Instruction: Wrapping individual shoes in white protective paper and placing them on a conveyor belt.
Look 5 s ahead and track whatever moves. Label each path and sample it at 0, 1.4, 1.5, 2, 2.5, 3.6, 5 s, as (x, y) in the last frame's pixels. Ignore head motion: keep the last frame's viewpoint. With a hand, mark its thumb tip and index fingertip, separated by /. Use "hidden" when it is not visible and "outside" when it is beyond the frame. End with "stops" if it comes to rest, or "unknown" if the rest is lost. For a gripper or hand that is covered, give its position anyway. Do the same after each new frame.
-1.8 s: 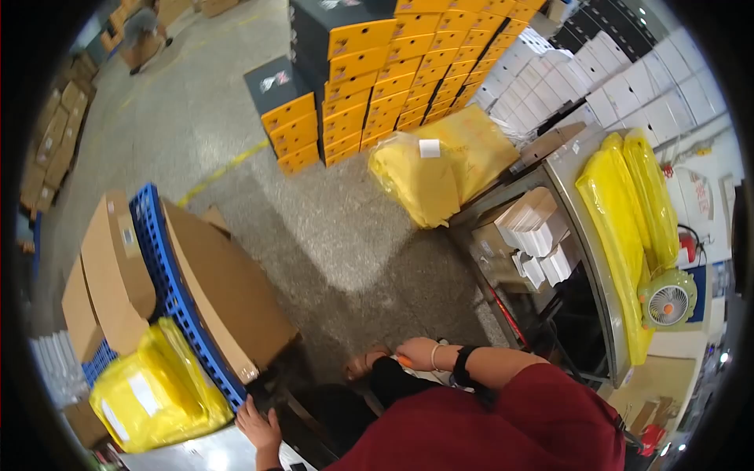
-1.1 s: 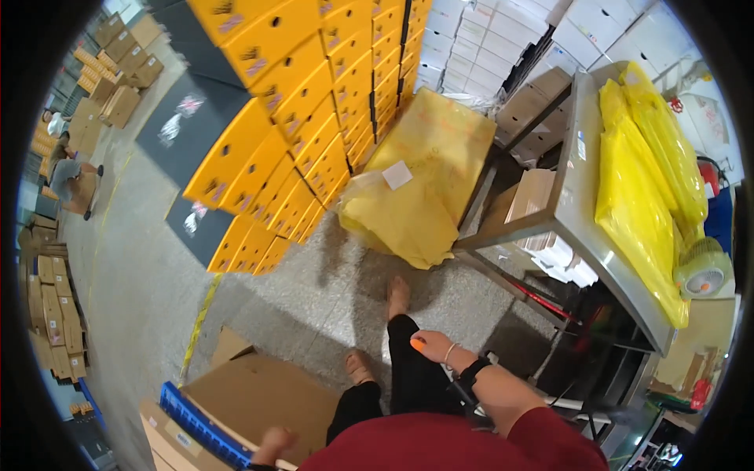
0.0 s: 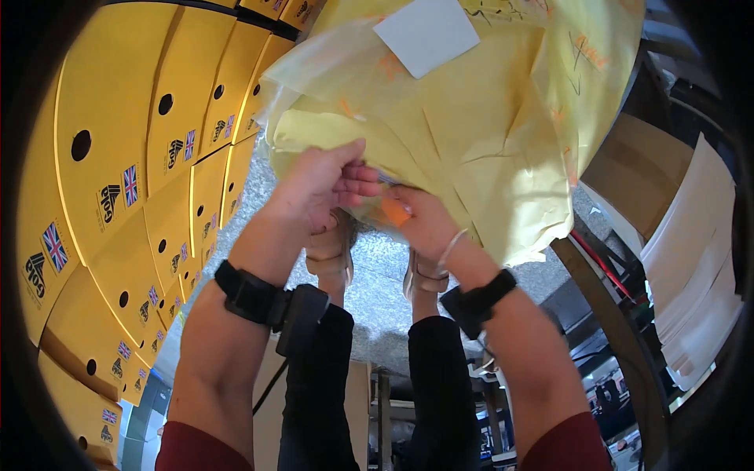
yellow paper-and-plastic wrapped package: (454, 118) (472, 78) (474, 74) (443, 89) stops
stack of white paper sheets: hidden (406, 143) (406, 143) (345, 134) (355, 115) (395, 103) (390, 100)
left hand: (357, 140)/(363, 158) (322, 142)/(303, 112) (309, 132)/(288, 105) (297, 99)/(320, 111) (327, 147)/(333, 123) (364, 170)/(330, 130) (363, 153)/(349, 131)
right hand: (389, 208)/(390, 188) (529, 76)/(540, 77) (508, 89)/(525, 87) (383, 193)/(375, 145) (337, 161)/(362, 110) (385, 117)/(382, 109) (356, 121)/(367, 104)

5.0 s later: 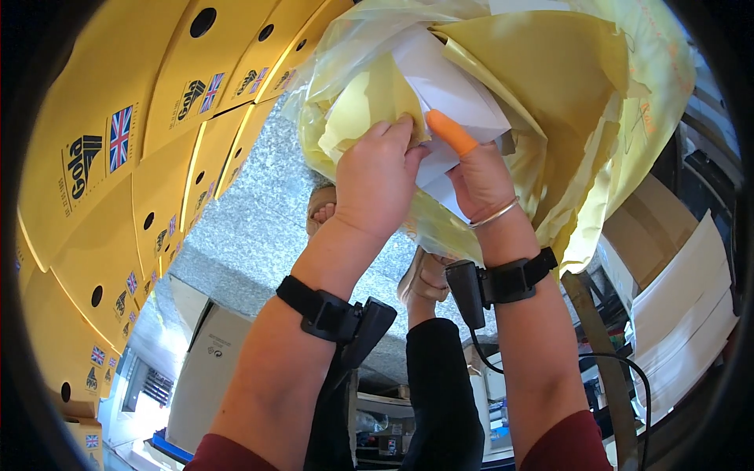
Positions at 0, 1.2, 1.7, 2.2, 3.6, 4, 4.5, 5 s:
yellow paper-and-plastic wrapped package: (530, 118) (532, 118) (531, 117) (513, 154) stops
stack of white paper sheets: (454, 100) (450, 100) (450, 99) (497, 99) hidden (401, 256) (364, 332) (329, 353)
left hand: (419, 151)/(409, 123) (415, 140)/(404, 129) (403, 132)/(399, 131) (469, 226)/(445, 151) (608, 251)/(600, 229) (321, 222)/(328, 207) (284, 364)/(296, 338) (204, 440)/(193, 404)
right hand: (432, 117)/(437, 99) (432, 114)/(432, 98) (423, 124)/(432, 102) (477, 114)/(476, 97) (462, 216)/(467, 197) (402, 286)/(384, 271) (414, 426)/(399, 393) (471, 263)/(457, 244)

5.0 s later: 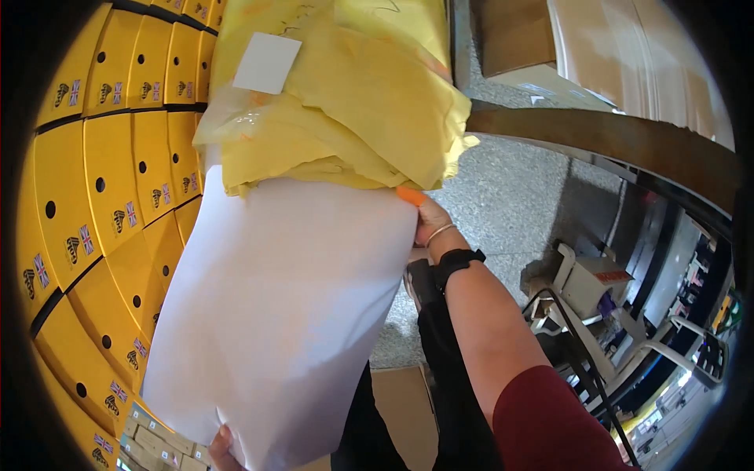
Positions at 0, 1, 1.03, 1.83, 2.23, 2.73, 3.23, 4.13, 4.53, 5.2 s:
stack of white paper sheets: (283, 306) outside outside hidden hidden hidden outside (613, 417) (626, 438) (614, 416)
right hand: (393, 188)/(383, 187) (471, 411)/(466, 399) (472, 418)/(467, 407) outside outside outside outside (565, 454)/(563, 446) (576, 460)/(574, 454) (568, 462)/(566, 453)

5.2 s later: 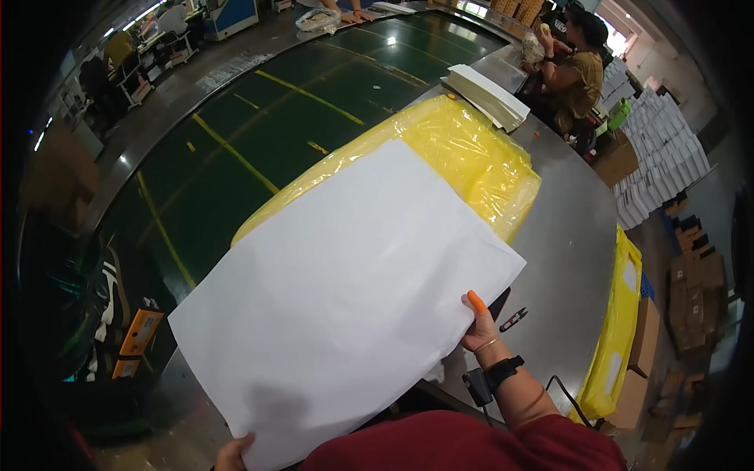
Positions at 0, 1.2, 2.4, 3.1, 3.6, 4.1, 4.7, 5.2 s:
stack of white paper sheets: (342, 300) (390, 263) (389, 227) (372, 241) (354, 298) (346, 302) (361, 282) (372, 267)
glossy yellow plastic bag of paper: (454, 159) (452, 172) (473, 165) (466, 165) stops
left hand: (248, 431)/(257, 432) (396, 131)/(394, 145) (495, 176)/(497, 181) (476, 183)/(479, 189) (208, 410)/(213, 421) (265, 436)/(267, 430) (268, 410)/(264, 388) (277, 370)/(270, 345)
right hand: (465, 295)/(453, 292) (433, 345)/(420, 342) (455, 268)/(462, 261) (470, 255)/(466, 253) (500, 257)/(486, 256) (500, 269)/(485, 268) (489, 252)/(480, 250) (491, 259)/(482, 254)

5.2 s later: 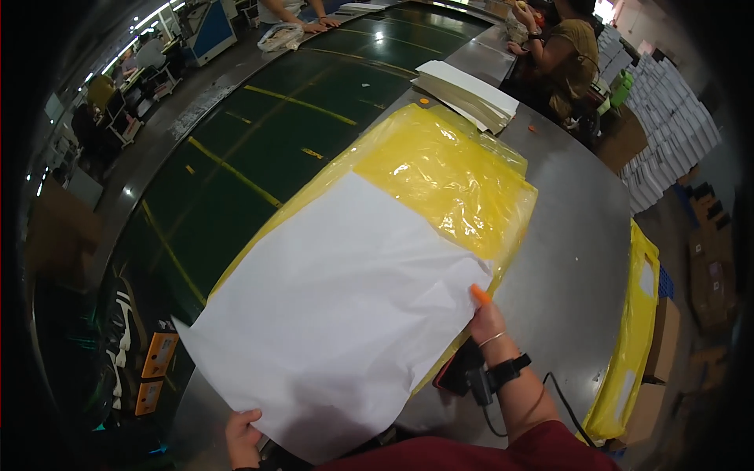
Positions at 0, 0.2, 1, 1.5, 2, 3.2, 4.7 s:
stack of white paper sheets: (336, 312) (334, 316) (345, 304) (341, 309) (345, 321) (314, 342) (281, 355)
left hand: (257, 410)/(253, 385) (251, 410)/(258, 398) (271, 383)/(269, 368) (268, 382)/(269, 370) (271, 377)/(284, 373) (323, 435)/(329, 421) (232, 390)/(239, 371)
right hand: (471, 287)/(463, 280) (449, 312)/(451, 302) (456, 303)/(462, 291) (452, 304)/(463, 285) (456, 304)/(451, 298) (339, 395)/(336, 374) (263, 378)/(268, 366)

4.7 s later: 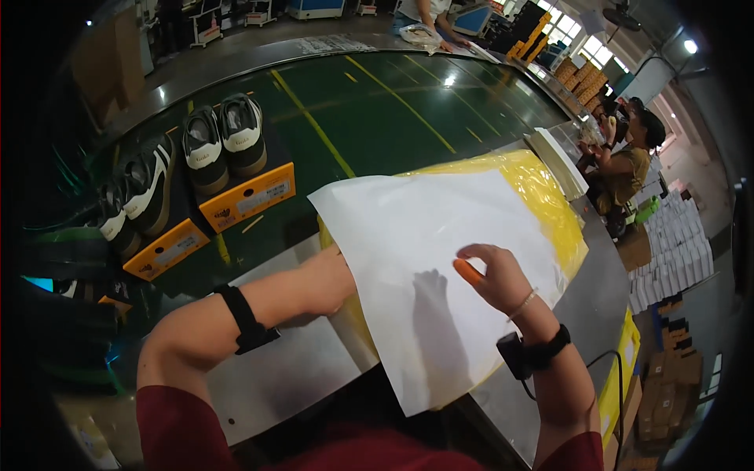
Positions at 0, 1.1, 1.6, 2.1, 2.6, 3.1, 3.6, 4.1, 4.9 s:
stack of white paper sheets: (436, 265) (445, 276) (442, 279) (448, 280) (439, 295) (431, 312) stops
glossy yellow plastic bag of paper: (536, 200) (519, 199) (529, 206) (535, 211) (539, 210) (542, 222) stops
black and white sneaker: (243, 133) (243, 133) (243, 133) (243, 133) (243, 133) (243, 133) (248, 147) (465, 185) hidden
single white paper sheet: hidden hidden hidden hidden hidden (431, 309) (431, 309) (441, 324) (450, 224)
left hand: (343, 289)/(374, 266) (318, 242)/(320, 235) (313, 243)/(315, 239) (293, 247)/(301, 242) (280, 253)/(296, 235) (275, 233)/(289, 199) (275, 132)/(261, 119) (379, 198)/(394, 176) (378, 299)/(392, 233)
right hand: (456, 265)/(460, 257) (367, 239)/(352, 213) (336, 232)/(334, 211) (321, 255)/(315, 230) (398, 259)/(391, 228) (476, 424)/(492, 397) (439, 440)/(438, 425) (455, 445)/(460, 435) (554, 214)/(546, 220)

